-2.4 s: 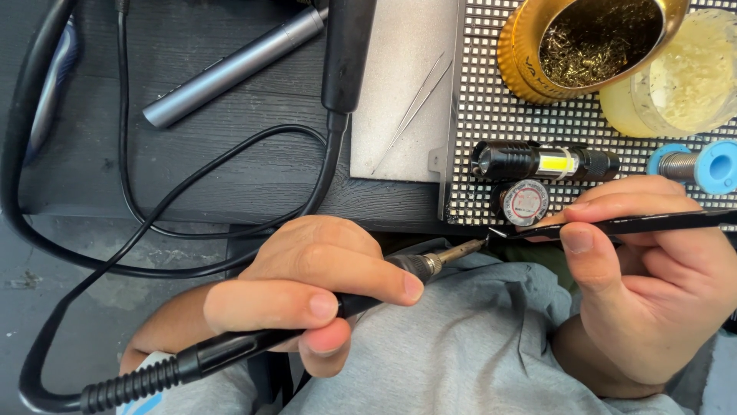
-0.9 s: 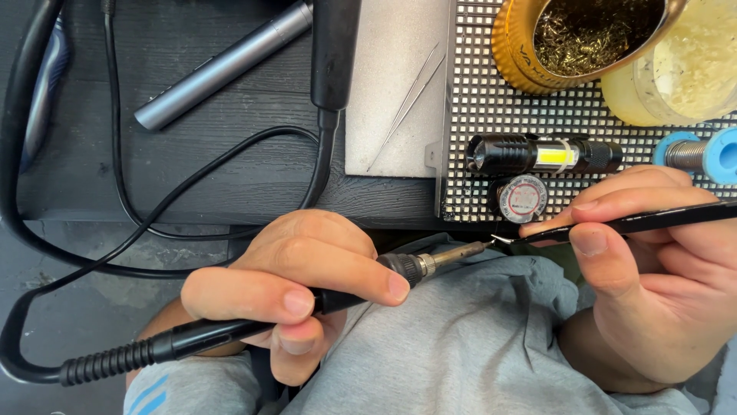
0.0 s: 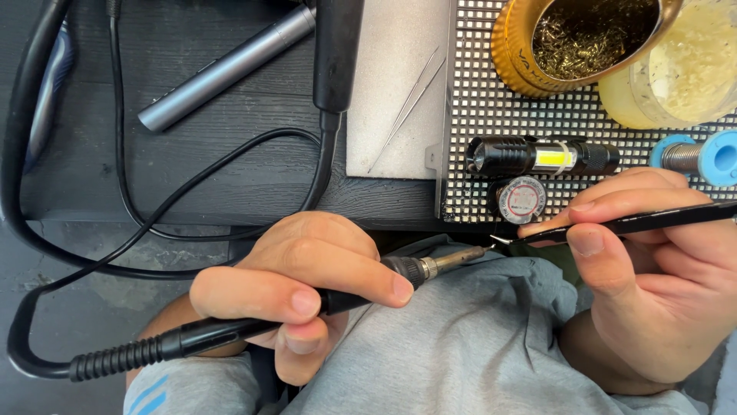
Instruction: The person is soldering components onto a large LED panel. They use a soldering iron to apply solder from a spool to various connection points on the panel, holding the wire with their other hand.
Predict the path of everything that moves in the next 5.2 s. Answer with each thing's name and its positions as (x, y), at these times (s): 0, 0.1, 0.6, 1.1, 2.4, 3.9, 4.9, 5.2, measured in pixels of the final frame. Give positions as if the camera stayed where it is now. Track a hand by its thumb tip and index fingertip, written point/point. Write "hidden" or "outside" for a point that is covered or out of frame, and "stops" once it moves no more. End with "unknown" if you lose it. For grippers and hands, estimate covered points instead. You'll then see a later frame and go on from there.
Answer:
black soldering iron: (286, 314) (285, 314) (270, 326) (246, 360) hidden hidden hidden hidden
black curved tweezers: (631, 224) (631, 223) (636, 223) outside (705, 365) outside outside outside
yellow flux jar: (675, 67) (675, 67) (675, 67) (675, 67) (675, 67) (675, 67) (693, 253) (699, 263)
left hand: (298, 323)/(298, 307) (299, 324)/(298, 307) (280, 335)/(281, 321) (209, 402)/(232, 351) unknown
right hand: (578, 221)/(586, 212) (576, 221)/(588, 213) (577, 218)/(587, 212) (698, 290)/(682, 262) (689, 375)/(713, 344) outside (718, 374)/outside (717, 382)/outside

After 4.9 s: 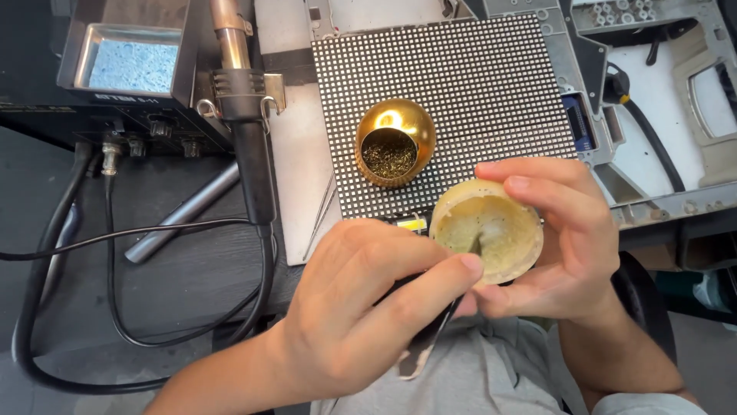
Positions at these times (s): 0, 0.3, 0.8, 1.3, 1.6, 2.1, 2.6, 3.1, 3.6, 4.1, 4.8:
black curved tweezers: (440, 314) (463, 285) (460, 281) (462, 279) (464, 284) (339, 303) (301, 288) (314, 276) (359, 289) (364, 288) (316, 288)
yellow flux jar: (487, 232) (491, 237) (495, 240) (496, 240) (496, 237) (544, 176) (527, 136) (520, 153) stops
small black flashlight: (408, 226) (408, 226) (408, 226) (408, 226) (408, 226) (408, 226) (408, 226) (420, 259) (417, 257) (410, 252) (409, 249)
left hand: (460, 287)/(470, 261) (464, 260)/(484, 238) (468, 263)/(487, 238) (470, 267)/(487, 244) (469, 263)/(487, 242) (371, 305)/(379, 272) (321, 281)/(329, 265) (333, 275)/(343, 255) (373, 281)/(386, 262) (378, 270)/(387, 255) (340, 277)/(346, 259)
right hand: (469, 293)/(520, 186) (471, 299)/(518, 191) (471, 293)/(521, 196) (474, 293)/(521, 195) (472, 289)/(523, 194) (511, 226)/(565, 120) (529, 170)/(537, 139) (420, 254)/(423, 227) (417, 251)/(429, 230) (419, 246)/(407, 233) (419, 257)/(441, 232)

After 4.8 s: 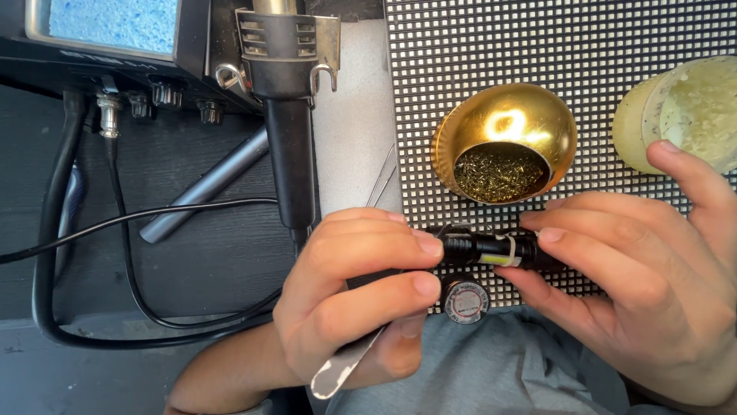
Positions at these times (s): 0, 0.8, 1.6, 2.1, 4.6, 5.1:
black curved tweezers: (378, 326) (444, 324) (433, 326) (505, 361) (288, 388) (363, 250)
small black flashlight: (493, 248) (506, 247) (511, 244) (547, 267) stops
left hand: (415, 314)/(425, 283) (463, 304)/(484, 288) (459, 309)/(475, 288) (527, 346)/(532, 328) outside/(319, 368) (388, 268)/(392, 266)
right hand: (504, 259)/(550, 235) (505, 261)/(558, 239) (502, 254)/(555, 222) (669, 181)/outside (635, 307)/(663, 260) (530, 244)/(559, 210)

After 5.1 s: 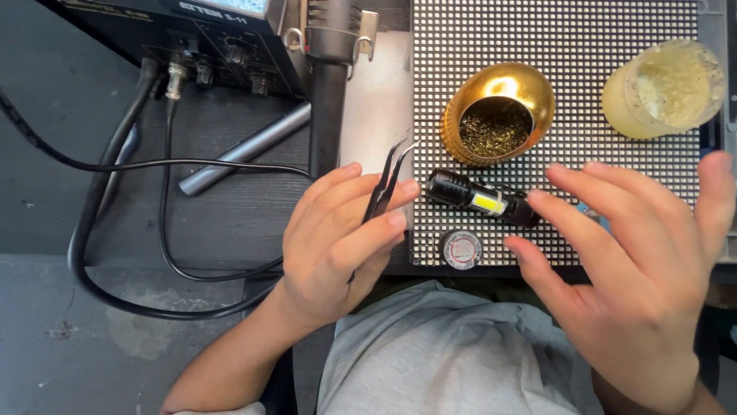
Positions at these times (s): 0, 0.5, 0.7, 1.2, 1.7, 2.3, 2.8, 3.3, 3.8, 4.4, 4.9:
black curved tweezers: (375, 207) (387, 183) (393, 182) (356, 205) (375, 279) (342, 239) (390, 206) (404, 196) (367, 231) (407, 273) (417, 252)
small black flashlight: (484, 199) (482, 204) (485, 205) (493, 228) (523, 234) (541, 185) (504, 205) (505, 207) (500, 197) stops
small round desoldering wick spool: (461, 249) (461, 249) (461, 249) (461, 249) (461, 249) (461, 249) (461, 249) (461, 249) (461, 249) (473, 260) (514, 276)
left hand: (394, 227)/(398, 218) (422, 202)/(422, 192) (429, 198)/(428, 190) (442, 260)/(403, 227) (484, 311)/(427, 302) (421, 266)/(395, 260) (443, 229)/(432, 223) (446, 218)/(443, 208) (425, 307)/(403, 253) (456, 292)/(428, 289) (459, 270)/(442, 284)
right hand: (513, 228)/(538, 201) (513, 214)/(532, 205) (524, 219)/(546, 214) (539, 239)/(583, 221) (522, 273)/(597, 192) (550, 207)/(556, 143) (513, 215)/(502, 201) (532, 223)/(530, 203) (486, 265)/(486, 248) (466, 275)/(490, 251) (487, 289)/(516, 260)

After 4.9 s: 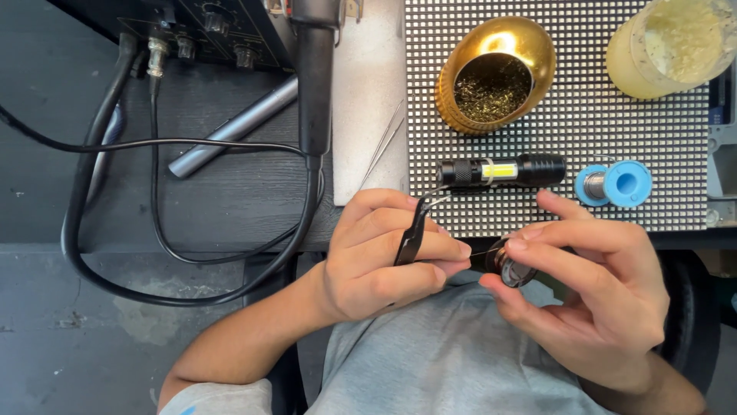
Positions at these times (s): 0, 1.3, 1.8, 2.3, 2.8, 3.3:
black curved tweezers: (410, 240) (390, 158) (387, 157) (385, 166) (345, 190) (404, 293)
small black flashlight: (502, 172) (502, 172) (486, 192) (486, 205) (484, 213) (489, 223)
small round desoldering wick spool: (517, 265) (569, 237) (567, 242) hidden hidden hidden
left hand: (456, 258)/(437, 274) (453, 193)/(427, 193) (439, 193)/(413, 194) (434, 206)/(416, 196) (406, 246)/(401, 206) (399, 330)/(441, 282)
right hand: (487, 276)/(518, 244) (523, 215)/(551, 235) (528, 228)/(560, 242) (509, 248)/(534, 262) (510, 264)/(529, 268) (502, 262)/(522, 264)

